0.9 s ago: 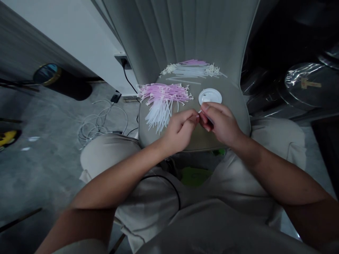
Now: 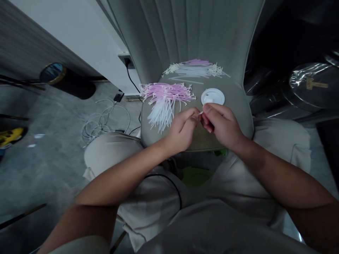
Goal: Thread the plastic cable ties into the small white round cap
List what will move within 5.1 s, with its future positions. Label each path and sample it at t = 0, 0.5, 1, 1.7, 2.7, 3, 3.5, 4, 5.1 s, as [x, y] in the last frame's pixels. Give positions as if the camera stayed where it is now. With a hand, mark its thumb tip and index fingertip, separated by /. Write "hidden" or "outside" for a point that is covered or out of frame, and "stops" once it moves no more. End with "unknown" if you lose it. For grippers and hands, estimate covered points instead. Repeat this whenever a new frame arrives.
thin pink plastic tube: [197, 116] [197, 115] [197, 115] [197, 114] hidden hidden hidden [195, 108] [194, 107]
white plastic cable tie: [201, 113] [201, 112] [200, 112] [200, 111] [203, 107] [203, 104] [206, 106] [208, 115] [208, 115]
left hand: [199, 113]/[195, 127] [198, 112]/[195, 126] [197, 112]/[195, 126] [198, 111]/[195, 125] [199, 112]/[198, 113] [201, 108]/[202, 104] [204, 108]/[205, 109] [203, 105]/[204, 104] [200, 106]/[201, 106]
right hand: [203, 104]/[208, 124] [202, 104]/[208, 122] [202, 105]/[207, 123] [202, 104]/[206, 122] [206, 98]/[209, 117] [205, 98]/[208, 115] [207, 97]/[209, 116] [210, 94]/[210, 114] [209, 95]/[210, 114]

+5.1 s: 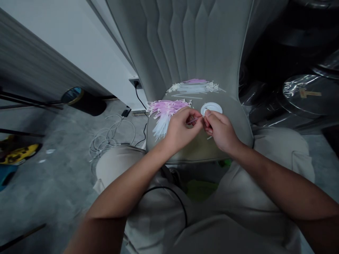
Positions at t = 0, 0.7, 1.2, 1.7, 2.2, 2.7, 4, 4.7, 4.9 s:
thin pink plastic tube: [194, 121] [194, 123] [193, 122] [196, 122] [195, 124] [194, 124] [189, 125] [188, 133] [187, 133]
white plastic cable tie: [207, 127] [206, 128] [208, 125] [208, 124] [208, 125] [207, 126] [208, 126] [207, 133] [206, 134]
left hand: [199, 119]/[200, 119] [199, 122]/[201, 122] [200, 121]/[201, 121] [201, 122]/[202, 123] [202, 123]/[203, 123] [203, 121]/[203, 122] [203, 122]/[203, 124] [200, 127]/[201, 127] [198, 128]/[199, 128]
right hand: [206, 110]/[209, 126] [204, 113]/[208, 128] [208, 109]/[209, 130] [208, 110]/[209, 129] [207, 111]/[210, 129] [206, 110]/[210, 128] [206, 112]/[211, 130] [202, 116]/[210, 132] [200, 118]/[207, 134]

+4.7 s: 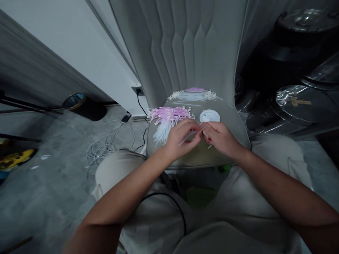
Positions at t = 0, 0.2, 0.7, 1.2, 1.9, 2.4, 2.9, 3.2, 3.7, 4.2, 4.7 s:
thin pink plastic tube: [187, 138] [186, 138] [184, 139] [162, 150] [152, 138] [159, 125] [158, 129] [165, 124] [183, 125] [194, 127] [193, 124]
white plastic cable tie: [206, 139] [204, 140] [198, 139] [175, 154] [163, 156] [163, 146] [164, 147] [169, 148] [187, 141] [195, 143] [203, 139]
thin pink plastic tube: hidden hidden hidden hidden hidden hidden hidden [202, 78] [231, 102] [232, 110] [243, 111]
left hand: [198, 133]/[199, 133] [197, 134]/[198, 134] [194, 137]/[195, 137] [171, 147]/[173, 145] [159, 133]/[165, 130] [165, 120]/[170, 119] [164, 126]/[169, 124] [172, 122]/[175, 120] [188, 122]/[189, 121] [203, 125]/[200, 125] [203, 124]/[199, 122]
right hand: [200, 123]/[208, 138] [199, 125]/[205, 140] [197, 130]/[197, 142] [209, 123]/[211, 137] [210, 100]/[210, 102] unknown

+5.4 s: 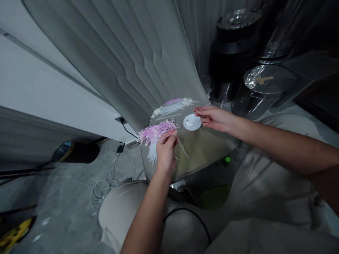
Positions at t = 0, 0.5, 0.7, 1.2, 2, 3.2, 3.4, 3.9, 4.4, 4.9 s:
thin pink plastic tube: [168, 136] [165, 137] [165, 139] [158, 138] [162, 135] [176, 132] [177, 132] [178, 132] [188, 140] [191, 143]
white plastic cable tie: [182, 147] [177, 147] [176, 149] [170, 147] [174, 148] [181, 144] [182, 145] hidden hidden hidden
thin pink plastic tube: [202, 109] [197, 103] [199, 96] [196, 99] [202, 100] [195, 110] [195, 112] [197, 119] [196, 124] [197, 126]
left hand: [176, 132]/[175, 131] [172, 134]/[173, 132] [173, 133]/[174, 132] [168, 132]/[169, 131] [169, 129]/[169, 129] [182, 127]/[181, 126] [182, 127]/[182, 126] [185, 128]/[186, 127] [194, 136]/[195, 132] [196, 138]/[198, 135]
right hand: [196, 112]/[195, 111] [191, 104]/[190, 105] [191, 102]/[192, 105] [190, 106]/[192, 109] [197, 105]/[195, 104] [190, 113]/[189, 114] [191, 114]/[189, 115] [193, 122]/[193, 122] [190, 128]/[191, 129] [190, 130]/[198, 132]

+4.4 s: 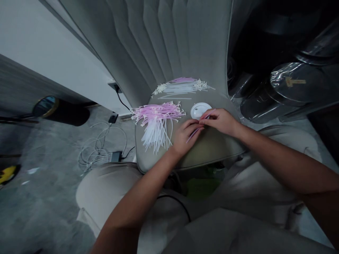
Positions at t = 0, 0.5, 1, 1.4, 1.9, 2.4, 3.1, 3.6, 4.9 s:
thin pink plastic tube: [193, 134] [196, 138] [196, 139] [195, 136] [195, 136] [196, 136] [196, 136] [195, 136] [184, 123]
thin pink plastic tube: [208, 117] [208, 120] [205, 116] [211, 106] [203, 113] [203, 113] [203, 114] [202, 114] [219, 102]
left hand: [202, 131]/[204, 126] [203, 134]/[206, 130] [204, 135]/[206, 132] [203, 132]/[206, 128] [203, 132]/[205, 128] [203, 131]/[205, 128] [203, 132]/[205, 129] [203, 132]/[205, 129] [195, 118]/[195, 117]
right hand: [200, 121]/[199, 122] [199, 122]/[207, 128] [198, 124]/[207, 130] [204, 112]/[210, 119] [197, 113]/[200, 114] [198, 113]/[201, 114] [197, 113]/[200, 114] [197, 112]/[199, 113] [206, 105]/[209, 113]

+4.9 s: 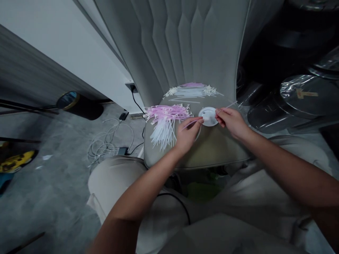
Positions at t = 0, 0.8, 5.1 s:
thin pink plastic tube: [192, 124] [183, 116] [191, 128]
white plastic cable tie: hidden [197, 120] [207, 135]
thin pink plastic tube: [227, 108] [215, 109] [218, 116]
left hand: [203, 121]/[203, 119] [193, 111]/[194, 109] unknown
right hand: [215, 109]/[216, 118] [200, 116]/[200, 120] [206, 125]/[207, 131]

